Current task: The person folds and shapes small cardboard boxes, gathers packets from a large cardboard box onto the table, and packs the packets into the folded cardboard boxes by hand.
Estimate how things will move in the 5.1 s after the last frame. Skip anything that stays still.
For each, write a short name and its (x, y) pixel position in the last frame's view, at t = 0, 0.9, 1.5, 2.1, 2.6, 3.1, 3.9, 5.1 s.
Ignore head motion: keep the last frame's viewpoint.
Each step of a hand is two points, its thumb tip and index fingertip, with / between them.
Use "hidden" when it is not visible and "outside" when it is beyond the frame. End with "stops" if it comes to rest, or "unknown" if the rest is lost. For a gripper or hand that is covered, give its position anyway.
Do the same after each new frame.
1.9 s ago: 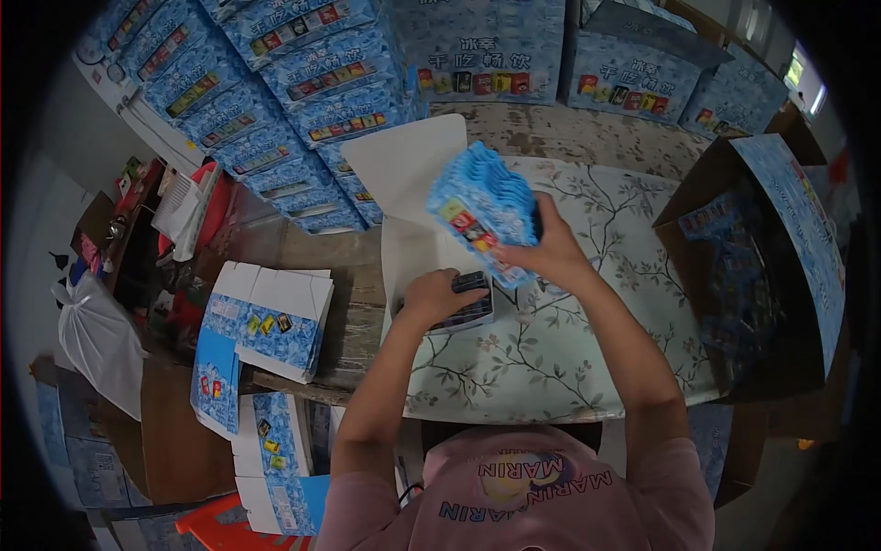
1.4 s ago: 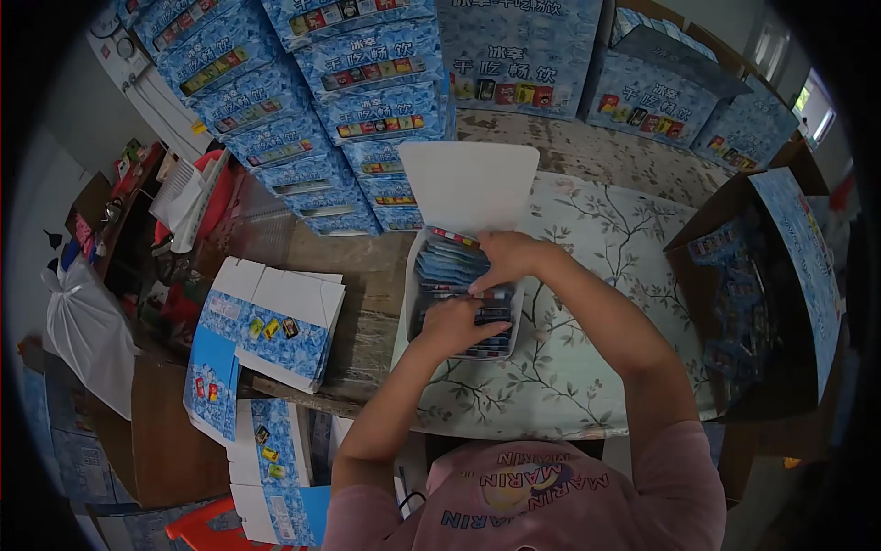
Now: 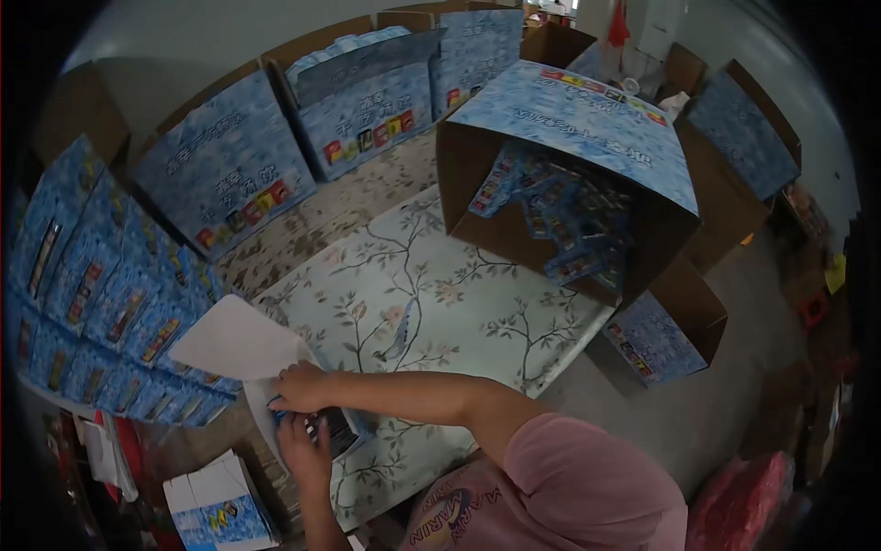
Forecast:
handful of blue packets: (502, 179) (491, 199) (494, 204) (439, 330) (452, 361) (441, 355) (409, 366) (333, 380)
left hand: (324, 424)/(299, 406) (312, 392)/(300, 382) (316, 389)/(302, 384) (381, 389)/(350, 360) (436, 383)/(397, 344) (434, 373)/(405, 344) (433, 383)/(381, 353) (319, 389)/(302, 381)
right hand: (278, 405)/(283, 386) (514, 186)/(517, 179) (505, 195)/(510, 190) (459, 327)/(452, 313) (490, 361)/(477, 333) (472, 371)/(465, 331) (457, 372)/(438, 334) (398, 375)/(390, 338)

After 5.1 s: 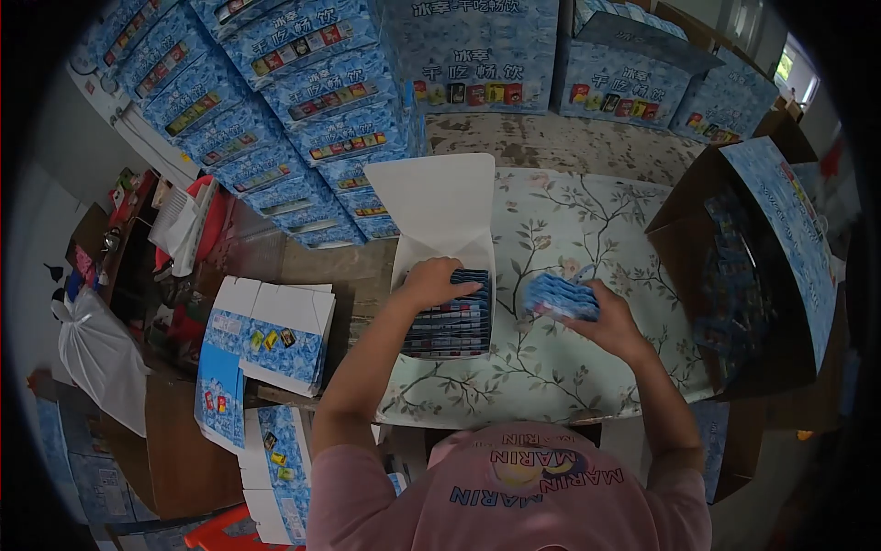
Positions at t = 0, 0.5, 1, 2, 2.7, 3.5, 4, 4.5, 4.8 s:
small blue printed box with lid: (446, 296) (446, 296) (485, 331) (500, 318) stops
handful of blue packets: (560, 296) (436, 256) hidden hidden hidden hidden hidden hidden hidden
few blue packets: hidden (586, 302) (586, 302) (575, 313) (580, 320) (498, 261) (486, 263) hidden hidden
left hand: (476, 287)/(458, 269) (458, 304)/(446, 276) (427, 324)/(420, 300) (529, 357)/(518, 306) (527, 294)/(502, 271) (511, 300)/(484, 273) (507, 304)/(481, 286) (449, 267)/(444, 263) (481, 274)/(462, 260)
right hand: (566, 324)/(579, 288) (460, 263)/(468, 237) (535, 315)/(546, 326) (583, 334)/(592, 302) (588, 335)/(602, 311) (534, 259)/(531, 249) (513, 260)/(509, 252) (541, 266)/(549, 254) (522, 275)/(528, 261)

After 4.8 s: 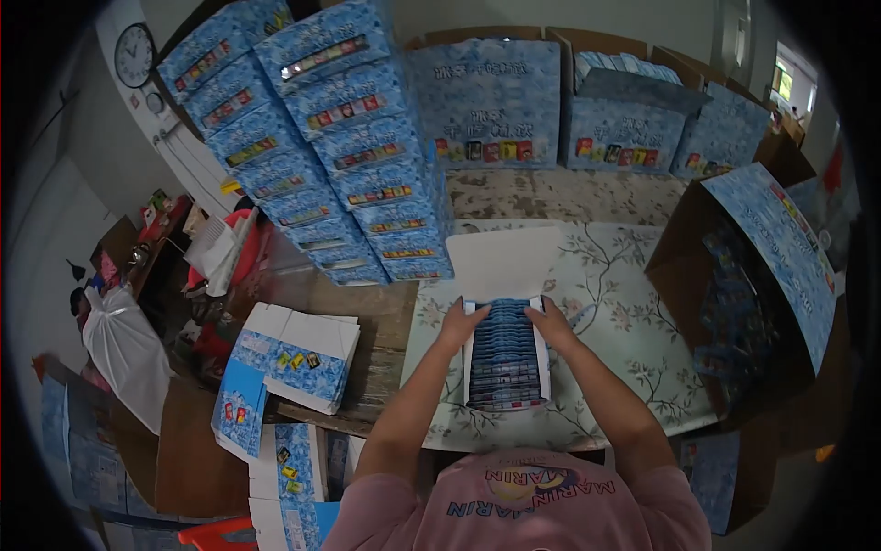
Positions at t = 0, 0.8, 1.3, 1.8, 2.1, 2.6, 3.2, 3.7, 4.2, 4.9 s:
small blue printed box with lid: (505, 351) (507, 356) (505, 351) (505, 352) (506, 352) (382, 13) outside hidden hidden hidden
small blue printed box with lid: (285, 362) (285, 362) (285, 362) (285, 362) (285, 362) (285, 362) (285, 362) (283, 364) (258, 371) (512, 269)
left hand: (490, 310)/(474, 299) (460, 321)/(471, 312) (484, 409)/(492, 382) (475, 413)/(486, 397) (478, 394)/(461, 368) (394, 167)/(293, 93) (341, 52)/(308, 21) (352, 387)/(314, 366) (283, 353)/(279, 356) (506, 273)/(522, 241)
right hand: (527, 312)/(534, 301) (543, 321)/(532, 316) (527, 404)/(524, 378) (533, 409)/(528, 395) (542, 381)/(546, 358) (554, 55)/(531, 18) (509, 191)/(503, 181) (597, 362)/(599, 348) (593, 354)/(594, 342) (550, 286)/(553, 291)

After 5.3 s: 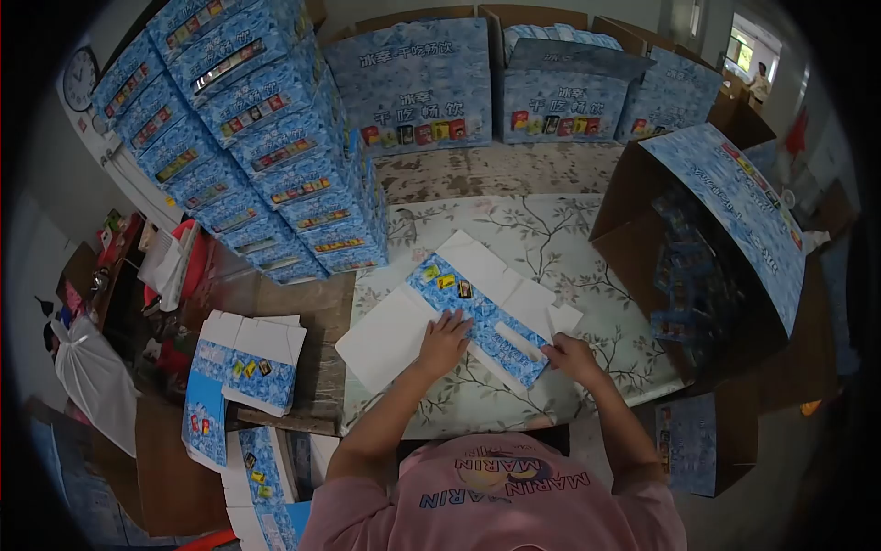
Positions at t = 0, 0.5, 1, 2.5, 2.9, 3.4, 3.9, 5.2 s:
small blue printed box with lid: (461, 306) (402, 307) (422, 308) (454, 318) (454, 320) (450, 346) (467, 349) (361, 299)
left hand: (460, 336)/(467, 314) (380, 347)/(345, 316) (336, 328)/(335, 314) (390, 324)/(391, 315) (391, 325)/(389, 317) (395, 332)/(375, 317) (395, 328)/(409, 333) (464, 349)/(469, 321)
right hand: (543, 347)/(555, 352) (419, 407)/(411, 400) (411, 375)/(427, 361) (433, 301)/(423, 296) (430, 314)/(431, 314) (438, 331)/(430, 287) (476, 342)/(459, 302) (697, 330)/(706, 322)

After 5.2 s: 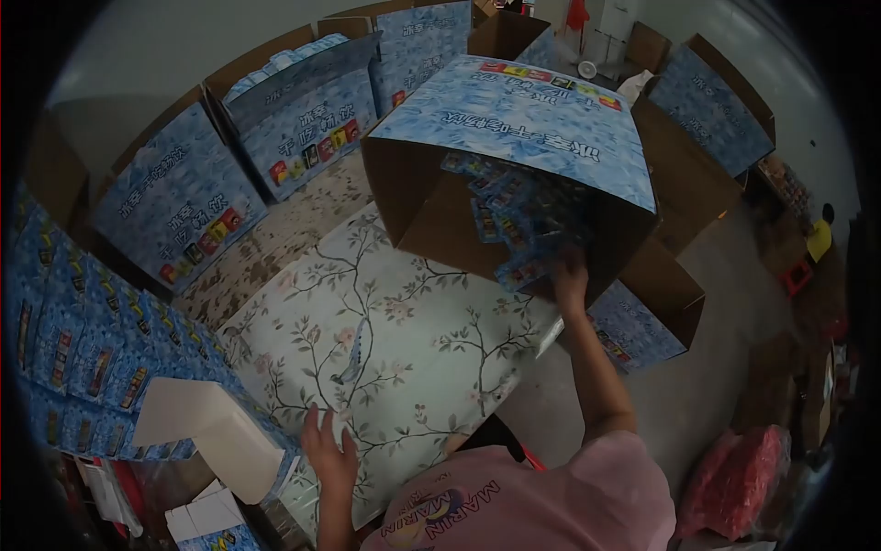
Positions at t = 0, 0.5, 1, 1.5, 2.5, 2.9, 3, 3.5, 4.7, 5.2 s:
large blue printed cardboard carton: (512, 172) (512, 172) (512, 172) (512, 172) (512, 172) (504, 173) (488, 173) (478, 206) (399, 165) (629, 162)
heap of blue packets: (523, 220) (525, 241) (522, 245) (494, 240) (352, 313) stops
left hand: (338, 434)/(321, 412) (411, 407)/(397, 384) (414, 412)/(400, 387) (412, 407)/(399, 385) (477, 257)/(473, 249) (547, 153)/(546, 152) (512, 153)/(510, 150) (443, 224)/(438, 220) (382, 283)/(397, 259) (545, 183)/(528, 174)
right hand: (550, 259)/(556, 243) (555, 186)/(566, 177) (540, 189)/(551, 180) (488, 254)/(513, 232) (575, 277)/(573, 268) (612, 273)/(602, 269) (605, 267)/(594, 265) (619, 204)/(599, 201) (641, 23)/(623, 18) (780, 220)/(774, 203)

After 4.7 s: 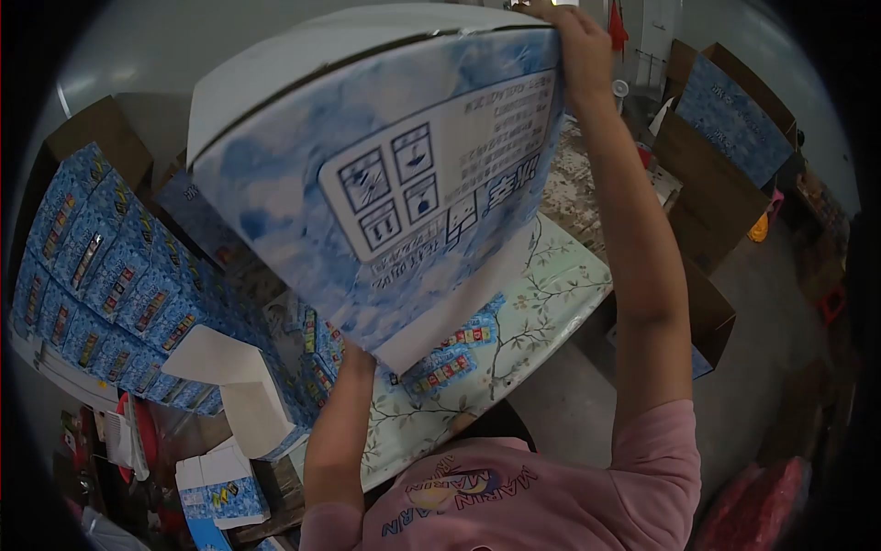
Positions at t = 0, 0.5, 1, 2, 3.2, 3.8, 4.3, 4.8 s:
large blue printed cardboard carton: (392, 179) (622, 181) (651, 386) (639, 449) (591, 470) (596, 438) (557, 430) (591, 419)
single blue packet: hidden hidden hidden hidden (545, 478) (570, 438) (581, 447) (496, 379)
left hand: (344, 279)/(365, 261) (410, 221)/(425, 206) (649, 497)/(645, 488) (517, 381)/(532, 366) (545, 466)/(553, 451) (577, 429)/(583, 417) (581, 444)/(585, 436) (598, 460)/(600, 456)
right hand: (548, 20)/(534, 19) (804, 271)/(801, 245) (629, 502)/(617, 497) (601, 471)/(604, 469) outside outside (514, 548)/(561, 545) (578, 550)/outside

